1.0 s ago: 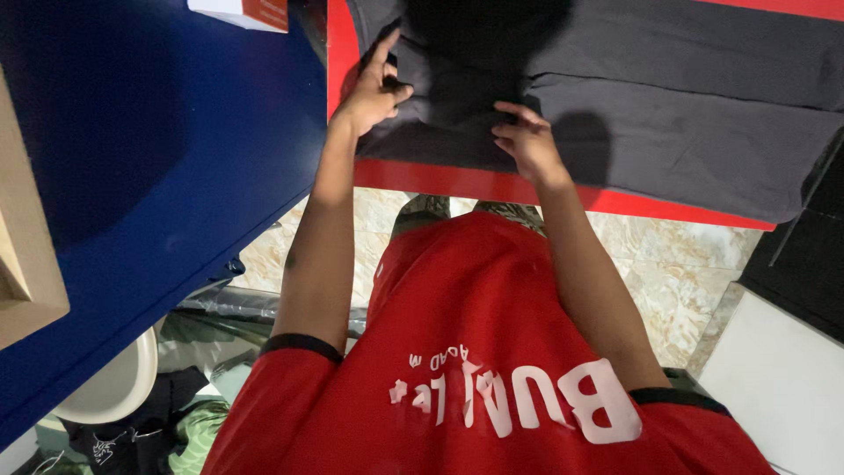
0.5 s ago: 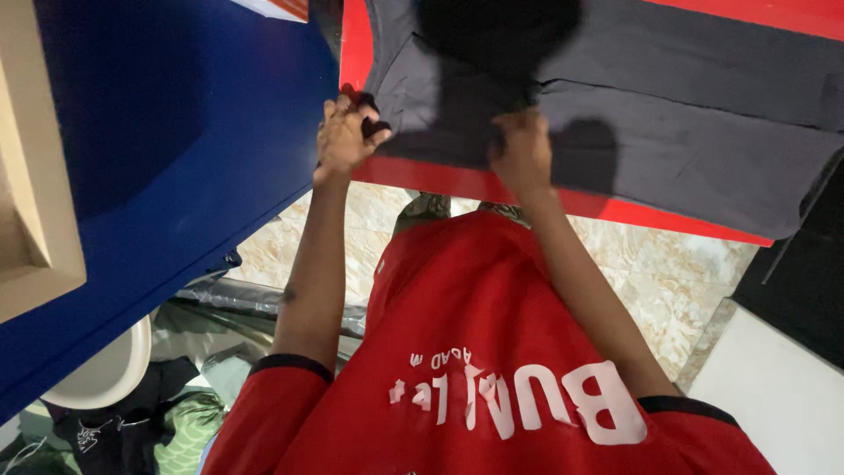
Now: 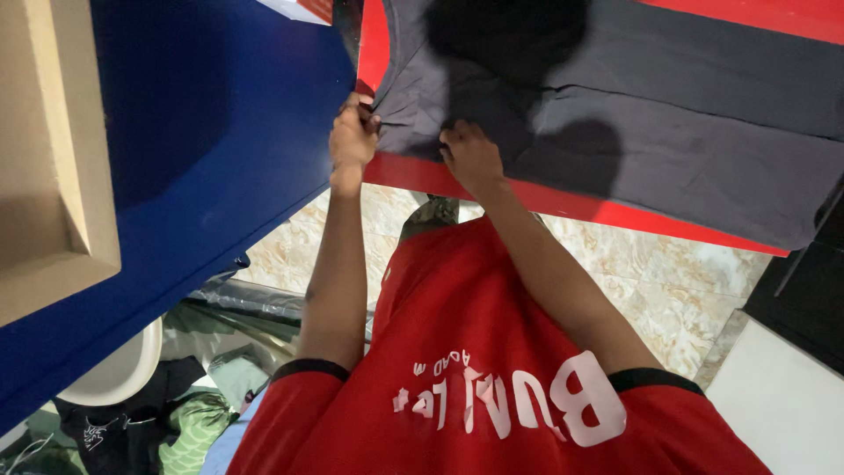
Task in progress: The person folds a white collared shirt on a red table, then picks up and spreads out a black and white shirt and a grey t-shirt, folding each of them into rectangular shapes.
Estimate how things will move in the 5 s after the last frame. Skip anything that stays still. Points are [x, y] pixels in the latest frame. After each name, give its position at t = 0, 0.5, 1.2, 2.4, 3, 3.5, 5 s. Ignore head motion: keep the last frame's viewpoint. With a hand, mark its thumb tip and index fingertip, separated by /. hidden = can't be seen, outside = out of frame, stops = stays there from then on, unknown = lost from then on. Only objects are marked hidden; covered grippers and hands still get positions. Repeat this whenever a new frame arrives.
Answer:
dark grey t-shirt: [600, 100] [596, 108] [602, 102] [607, 99] [598, 126] [600, 137] [615, 126]
left hand: [377, 119]/[368, 105] [416, 122]/[400, 108] [431, 59]/[409, 35] [430, 68]/[421, 62] [443, 181]/[443, 156] [449, 190]/[436, 171] [492, 83]/[470, 90]
right hand: [443, 151]/[445, 141] [450, 153]/[451, 138] [532, 119]/[548, 93] [539, 146]/[555, 141] [658, 203]/[696, 187] [664, 222]/[693, 202] [574, 49]/[579, 32]

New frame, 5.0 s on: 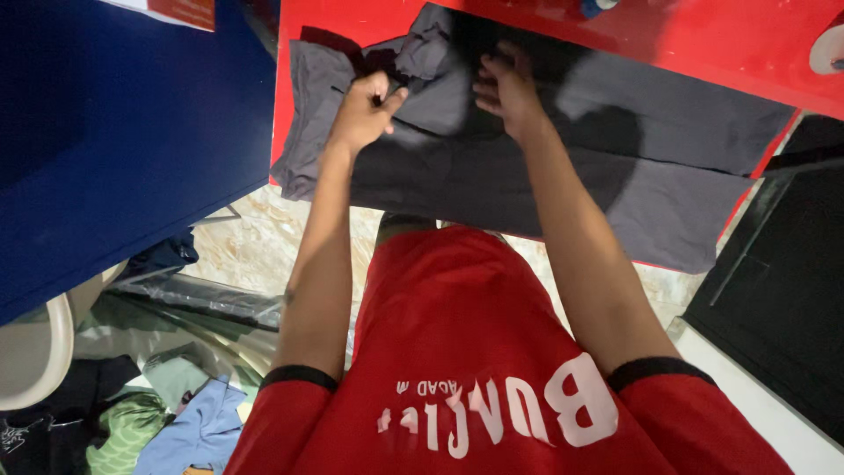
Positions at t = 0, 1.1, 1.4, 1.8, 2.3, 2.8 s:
left hand: [404, 93]/[382, 98] outside outside outside [292, 53]/[284, 60] [297, 152]/[299, 134]
right hand: [490, 63]/[499, 46] [571, 64]/[582, 33] [650, 98]/[666, 62] [750, 122]/[756, 119] [756, 193]/[761, 178] [705, 227]/[731, 198]

